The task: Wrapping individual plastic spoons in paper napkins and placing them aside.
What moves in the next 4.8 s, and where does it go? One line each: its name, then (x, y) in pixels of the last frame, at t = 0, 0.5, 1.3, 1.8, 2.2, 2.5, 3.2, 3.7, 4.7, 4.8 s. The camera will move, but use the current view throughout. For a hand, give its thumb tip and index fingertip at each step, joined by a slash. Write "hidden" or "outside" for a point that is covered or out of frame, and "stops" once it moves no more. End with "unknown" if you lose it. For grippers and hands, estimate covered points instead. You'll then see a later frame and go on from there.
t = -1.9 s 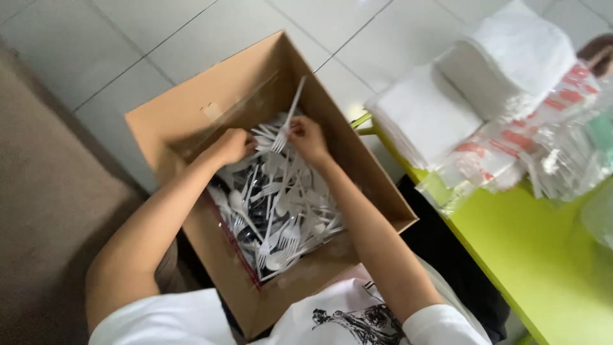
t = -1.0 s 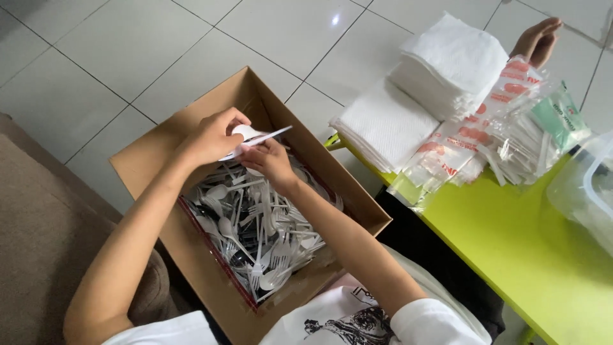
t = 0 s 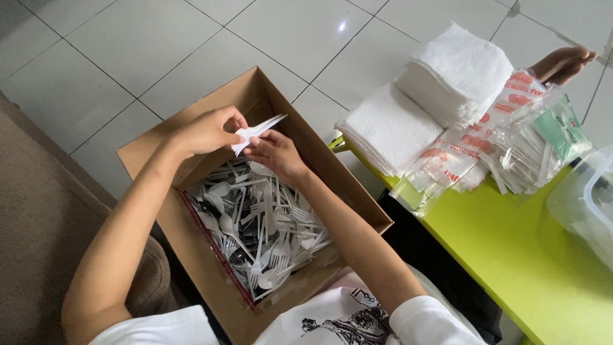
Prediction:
white plastic fork and spoon set: (255, 131) (250, 137) (240, 131) (237, 120) (381, 114) (462, 127) (450, 144) (453, 146) outside (585, 260)
white paper napkin: (389, 127) (389, 127) (389, 127) (389, 127) (389, 127) (389, 127) (400, 150) (429, 147) (499, 277) (501, 273)
left hand: (243, 140)/(242, 128) (235, 141)/(241, 135) (227, 122)/(235, 110) (233, 91)/(233, 91) (326, 147)/(330, 135) (401, 172)/(405, 131) (390, 133)/(393, 116) (405, 137)/(406, 120) (460, 328)/(489, 289) (450, 321)/(486, 286)
right hand: (254, 138)/(256, 138) (243, 147)/(254, 120) (250, 146)/(245, 145) (248, 139)/(236, 133) (390, 148)/(385, 130) (453, 158)/(445, 141) (436, 164)/(427, 153) (425, 167)/(419, 154) outside/(606, 279) (585, 283)/(574, 274)

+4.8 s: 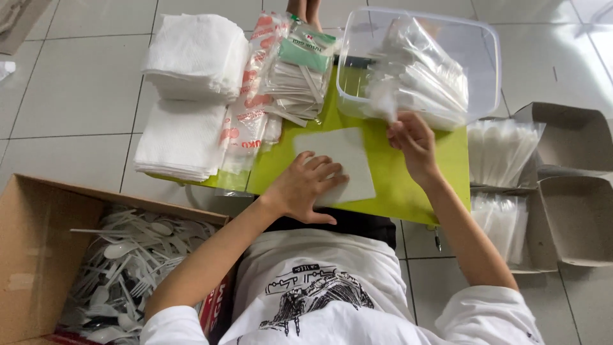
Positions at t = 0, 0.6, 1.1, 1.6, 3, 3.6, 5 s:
white plastic fork and spoon set: (387, 105) (375, 115) (371, 121) (367, 121) (332, 172) (340, 183) (338, 178)
left hand: (335, 227)/(344, 179) (319, 175)/(322, 167) (307, 160)/(316, 133) (324, 186)/(341, 174) (324, 178)/(329, 177) (323, 186)/(332, 182) (321, 182)/(326, 181)
right hand: (397, 123)/(391, 121) (386, 126)/(379, 120) (383, 131)/(376, 125) (380, 132)/(374, 125) (349, 174)/(342, 171) (362, 184)/(356, 176) (369, 178)/(361, 172)

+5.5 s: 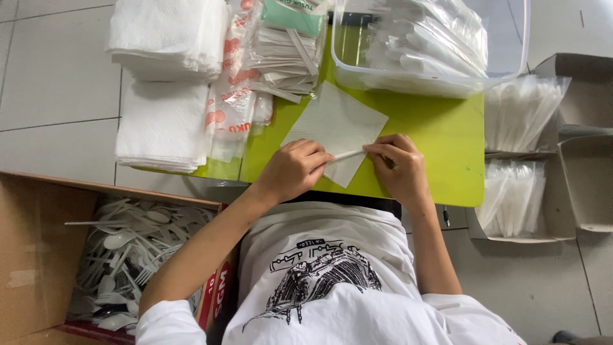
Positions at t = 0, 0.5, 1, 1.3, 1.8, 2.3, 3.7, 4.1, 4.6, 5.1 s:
white plastic fork and spoon set: (342, 155) (338, 158) (335, 158) (331, 158) (337, 155) (332, 156) (328, 154) stops
left hand: (323, 162)/(328, 161) (324, 163)/(325, 165) (314, 163)/(323, 164) (313, 161)/(320, 163) (312, 159)/(318, 162) (312, 160)/(319, 163) (315, 159)/(321, 159) (323, 161)/(319, 154) (311, 148)/(313, 150) (319, 151)/(316, 147)
right hand: (373, 154)/(365, 149) (372, 157)/(362, 152) (341, 185)/(362, 140) (333, 192)/(355, 142) (359, 167)/(373, 132) (356, 151)/(349, 151) (346, 160)/(341, 147) (342, 162)/(344, 151) (338, 154)/(339, 150) (343, 154)/(335, 145)

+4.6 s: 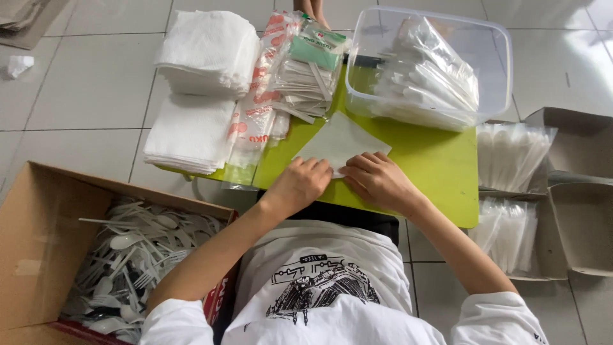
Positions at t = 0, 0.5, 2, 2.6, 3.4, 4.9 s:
white plastic fork and spoon set: (337, 174) (334, 174) (326, 166) (338, 167) (334, 165) (335, 179)
white paper napkin: (341, 146) (341, 150) (341, 156) (349, 158) (344, 161) (344, 178)
left hand: (320, 170)/(322, 172) (327, 174)/(324, 170) (309, 157)/(310, 156) (311, 168)/(314, 152) (307, 174)/(311, 155) (312, 190)/(310, 169)
right hand: (345, 177)/(346, 174) (350, 178)/(343, 170) (364, 179)/(357, 168) (378, 177)/(374, 174) (375, 180)/(372, 170) (376, 183)/(376, 178)

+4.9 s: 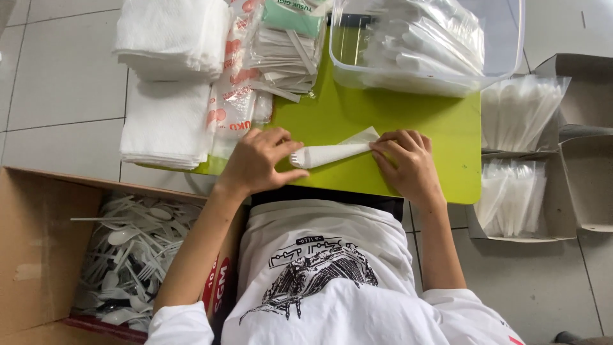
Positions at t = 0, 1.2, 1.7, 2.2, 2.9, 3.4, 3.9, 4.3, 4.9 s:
white plastic fork and spoon set: (328, 154) (339, 162) (361, 139) (361, 140) (355, 146) (358, 149) (357, 145) (358, 144) (366, 141)
white paper napkin: (337, 151) (344, 162) (364, 140) (365, 142) (358, 146) (362, 149) (361, 145) (361, 144) (369, 141)
left hand: (305, 168)/(300, 145) (302, 155)/(303, 152) (324, 150)/(319, 120) (320, 137)/(318, 125) (315, 137)/(319, 130) (315, 147)/(319, 136) (314, 136)/(320, 125) (313, 132)/(319, 119) (326, 152)/(328, 125)
right hand: (371, 154)/(371, 149) (379, 167)/(379, 162) (399, 155)/(402, 147) (392, 158)/(397, 147) (392, 158)/(398, 147) (398, 150)/(403, 143) (395, 150)/(399, 141) (394, 156)/(399, 144) (405, 154)/(411, 154)

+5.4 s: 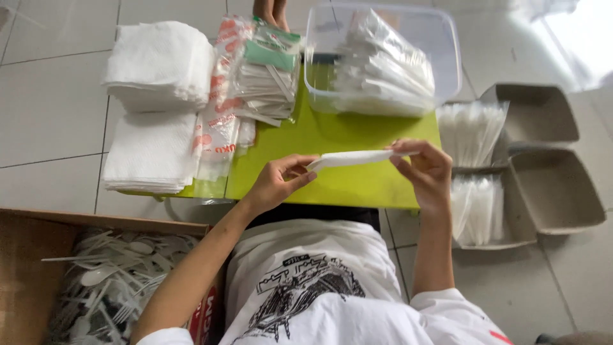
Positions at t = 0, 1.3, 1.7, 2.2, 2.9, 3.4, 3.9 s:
white plastic fork and spoon set: (352, 158) (291, 147) (286, 151) (285, 156) (309, 131) (389, 132) (388, 132)
white paper napkin: (355, 157) (293, 148) (288, 151) (287, 156) (311, 133) (387, 134) (385, 134)
clear plastic sleeve: (214, 169) (214, 169) (218, 168) (220, 192) (252, 245) (338, 198) (337, 194)
left hand: (314, 178)/(317, 160) (232, 157)/(235, 147) (235, 154)/(227, 142) (251, 213)/(236, 175) (277, 275)/(301, 279) (325, 187)/(328, 182) (328, 184)/(327, 183)
right hand: (389, 159)/(395, 150) (324, 163)/(322, 161) (322, 165)/(320, 162) (322, 167)/(320, 164) (336, 162)/(336, 160) (352, 167)/(353, 161) (352, 165)/(354, 163)

